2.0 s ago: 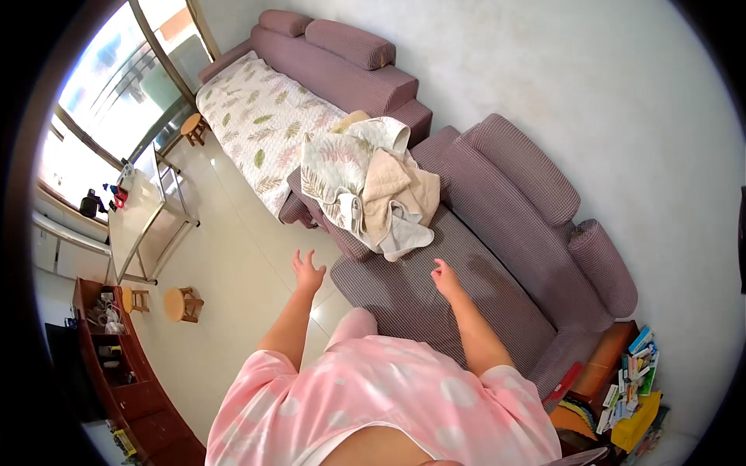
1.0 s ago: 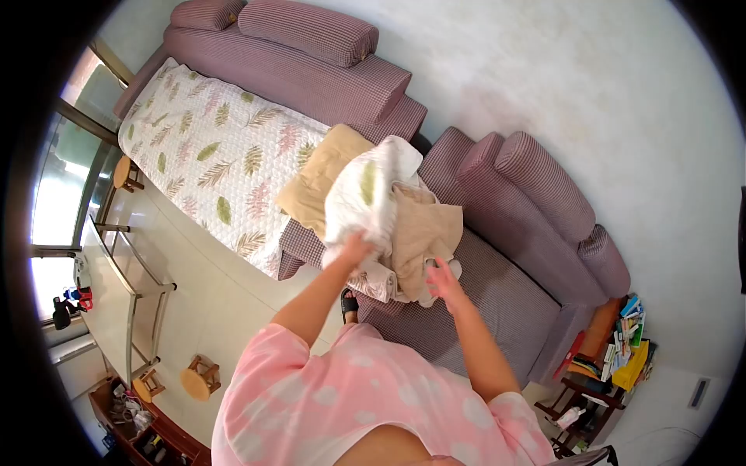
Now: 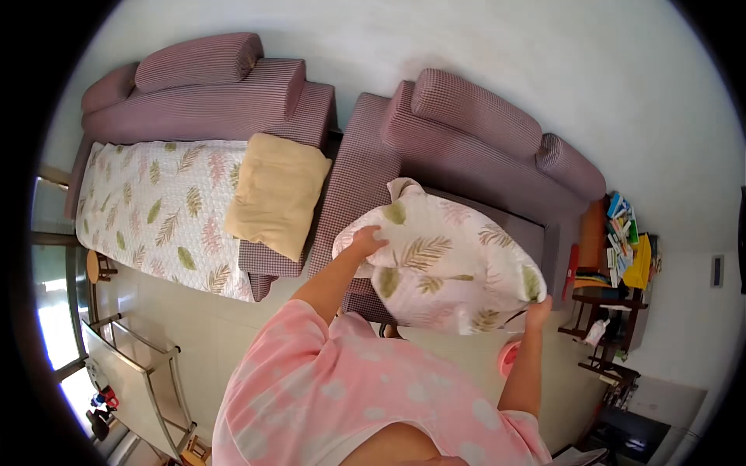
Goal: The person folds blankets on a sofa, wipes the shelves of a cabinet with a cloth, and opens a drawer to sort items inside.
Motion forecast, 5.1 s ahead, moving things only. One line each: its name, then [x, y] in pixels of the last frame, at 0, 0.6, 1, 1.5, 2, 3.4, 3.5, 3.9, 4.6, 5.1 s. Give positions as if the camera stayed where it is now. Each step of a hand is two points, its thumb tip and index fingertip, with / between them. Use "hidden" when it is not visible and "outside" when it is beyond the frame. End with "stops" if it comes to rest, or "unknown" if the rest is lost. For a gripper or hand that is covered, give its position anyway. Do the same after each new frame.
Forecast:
beige quilted cover: [402, 186] [425, 196] [412, 194] [415, 246] [468, 297] [303, 394] [296, 383] [290, 400] [313, 309] [313, 232]
white leaf-patterned quilt: [443, 259] [444, 255] [441, 246] [461, 253] stops
left hand: [388, 244]/[379, 226] [396, 263]/[388, 256] [393, 274]/[386, 268] [387, 282]/[381, 278] [435, 299]/[425, 269] [160, 338]/[159, 327] [157, 334]/[156, 323] [125, 363]/[121, 341] [178, 252]/[179, 247] [273, 180]/[272, 174]
right hand: [536, 298]/[539, 290] [462, 238]/[467, 227] [416, 199]/[422, 182] [427, 222]/[423, 227] [492, 236]/[484, 230] [523, 312]/[533, 297] [498, 292]/[506, 273] [473, 315]/[470, 312] [462, 236]/[458, 241] [392, 188]/[393, 191]

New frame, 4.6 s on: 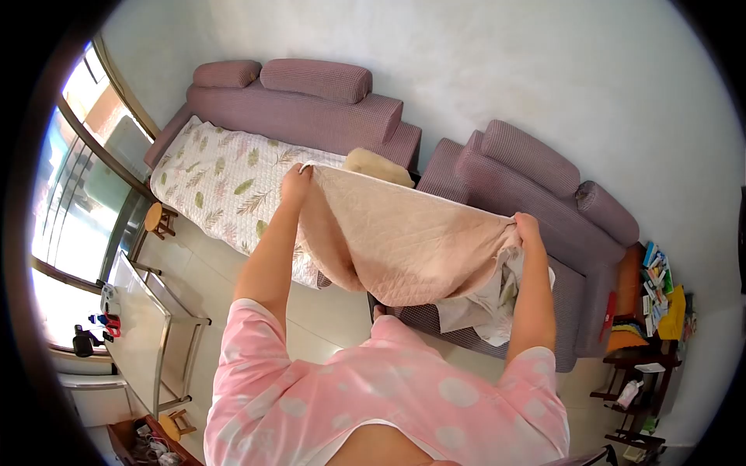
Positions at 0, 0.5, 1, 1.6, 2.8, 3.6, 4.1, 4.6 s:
beige quilted cover: [402, 236] [401, 212] [388, 214] [382, 213] [388, 201] [391, 177] [397, 187] [405, 196]
tan cushion: [377, 167] [377, 167] [364, 176] [362, 180] [308, 185] stops
left hand: [309, 167]/[307, 169] [377, 169]/[376, 168] [346, 199]/[338, 191] [346, 188]/[342, 180] [356, 189]/[340, 175] [349, 137]/[342, 128] [362, 229]/[365, 209] [361, 237]/[366, 212]
right hand: [516, 215]/[513, 222] [463, 200]/[463, 204] [415, 216]/[418, 219] [410, 216]/[413, 218] [459, 197]/[459, 197] [472, 166]/[481, 167] [444, 235]/[456, 230] [458, 259]/[459, 264]

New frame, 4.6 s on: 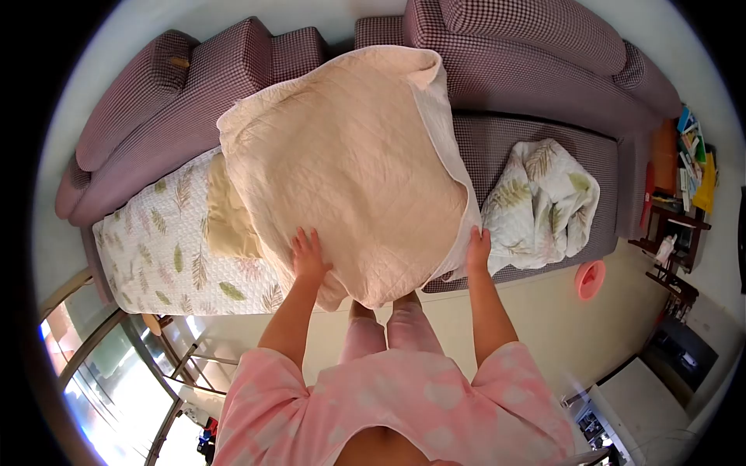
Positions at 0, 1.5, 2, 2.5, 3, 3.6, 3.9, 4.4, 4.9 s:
left hand: [330, 267]/[312, 229] [290, 284]/[275, 280] [300, 302]/[295, 298] [276, 311]/[259, 304] [334, 274]/[312, 249] [313, 207]/[297, 190] stops
right hand: [474, 227]/[476, 227] [412, 268]/[422, 245] [412, 267]/[424, 245] [412, 268]/[424, 244] [433, 204]/[446, 192] [467, 139]/[473, 140] [411, 106]/[409, 94] [281, 86]/[281, 74] [368, 114]/[368, 95]

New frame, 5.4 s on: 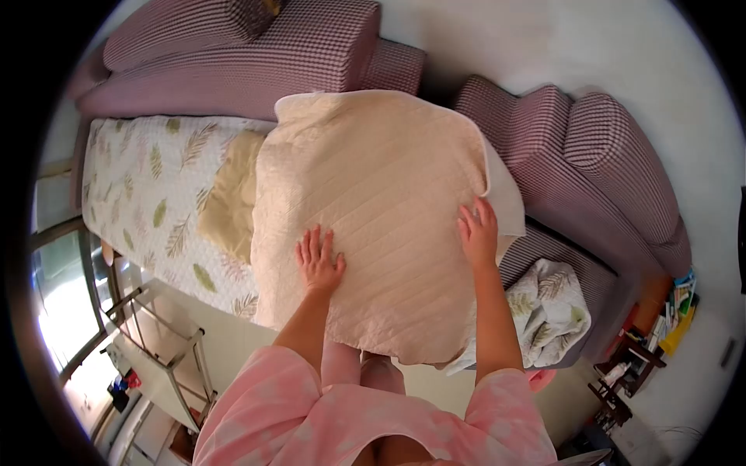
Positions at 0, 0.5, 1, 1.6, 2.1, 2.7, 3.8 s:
tan cushion: [231, 196] [231, 196] [231, 196] [227, 197] [120, 247] [190, 256] [310, 250]
left hand: [339, 256]/[329, 232] [338, 258]/[327, 233] [275, 253]/[268, 240] [200, 229]/[206, 226] [95, 270]/[98, 257] [132, 313]/[138, 294] [300, 351]/[298, 341]
right hand: [463, 223]/[464, 205] [354, 252]/[359, 227] [352, 248]/[357, 224] [354, 250]/[360, 225] [267, 278]/[272, 256] [229, 220]/[243, 190] [399, 318]/[400, 312]

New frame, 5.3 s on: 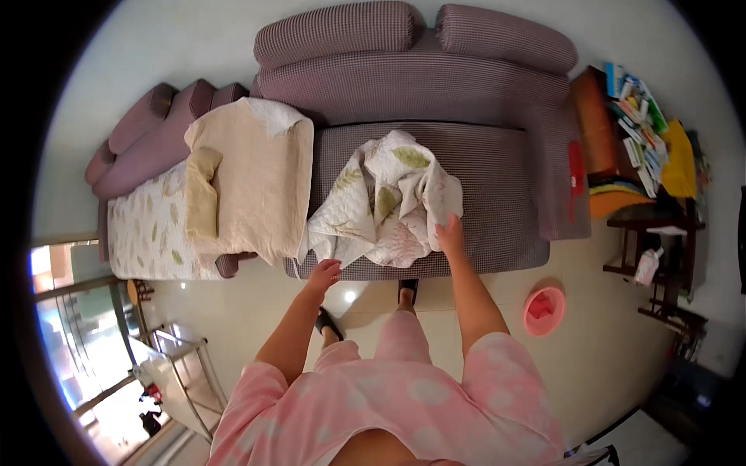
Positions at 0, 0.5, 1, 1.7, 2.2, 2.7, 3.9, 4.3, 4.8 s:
white leaf-patterned quilt: [388, 200] [377, 202] [415, 221] [394, 229] [399, 251] [398, 283] [382, 266] [355, 285] [360, 286]
left hand: [338, 265]/[340, 262] [325, 271]/[327, 271] [356, 247]/[357, 247] [348, 257]/[339, 249] [360, 277]/[373, 226] [364, 308]/[378, 281] [353, 301]/[355, 274] [317, 296]/[322, 291] [326, 298]/[321, 261]
right hand: [436, 226]/[450, 213] [439, 196]/[431, 192] [483, 211]/[483, 204] [419, 219]/[412, 208] [452, 271]/[436, 265] [468, 291]/[450, 274] [420, 294]/[401, 278] [344, 311]/[333, 280] [352, 332]/[353, 314]

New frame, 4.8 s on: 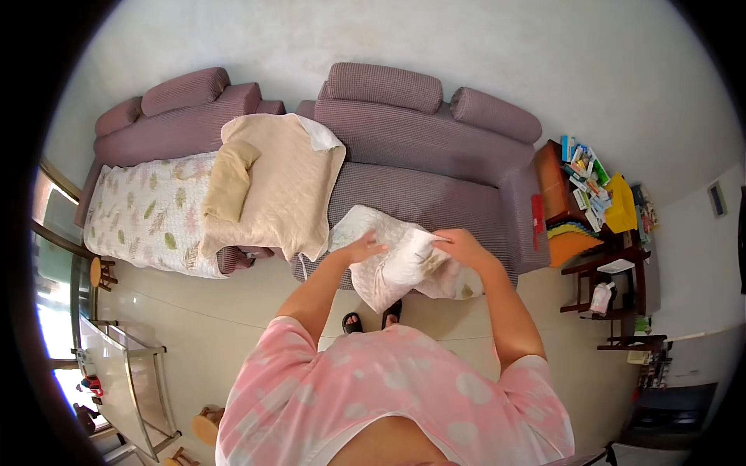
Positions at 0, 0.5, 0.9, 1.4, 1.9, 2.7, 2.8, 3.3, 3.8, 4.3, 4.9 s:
white leaf-patterned quilt: [402, 256] [417, 235] [417, 209] [403, 207] [403, 208] [384, 200] [383, 201] [383, 197] [395, 199] [405, 210] [412, 233]
left hand: [386, 251]/[375, 232] [374, 215]/[376, 212] [378, 181]/[380, 179] [367, 165]/[367, 163] [341, 183]/[337, 184] [335, 201]/[335, 192] [331, 200]/[331, 191] [345, 182]/[346, 170] [344, 186]/[344, 176] [393, 205]/[390, 197] [405, 229]/[402, 225]
right hand: [436, 244]/[433, 236] [457, 218]/[455, 213] [429, 234]/[424, 221] [429, 234]/[425, 237] [431, 167]/[432, 165] [401, 180]/[406, 169] [401, 180]/[406, 169] unknown

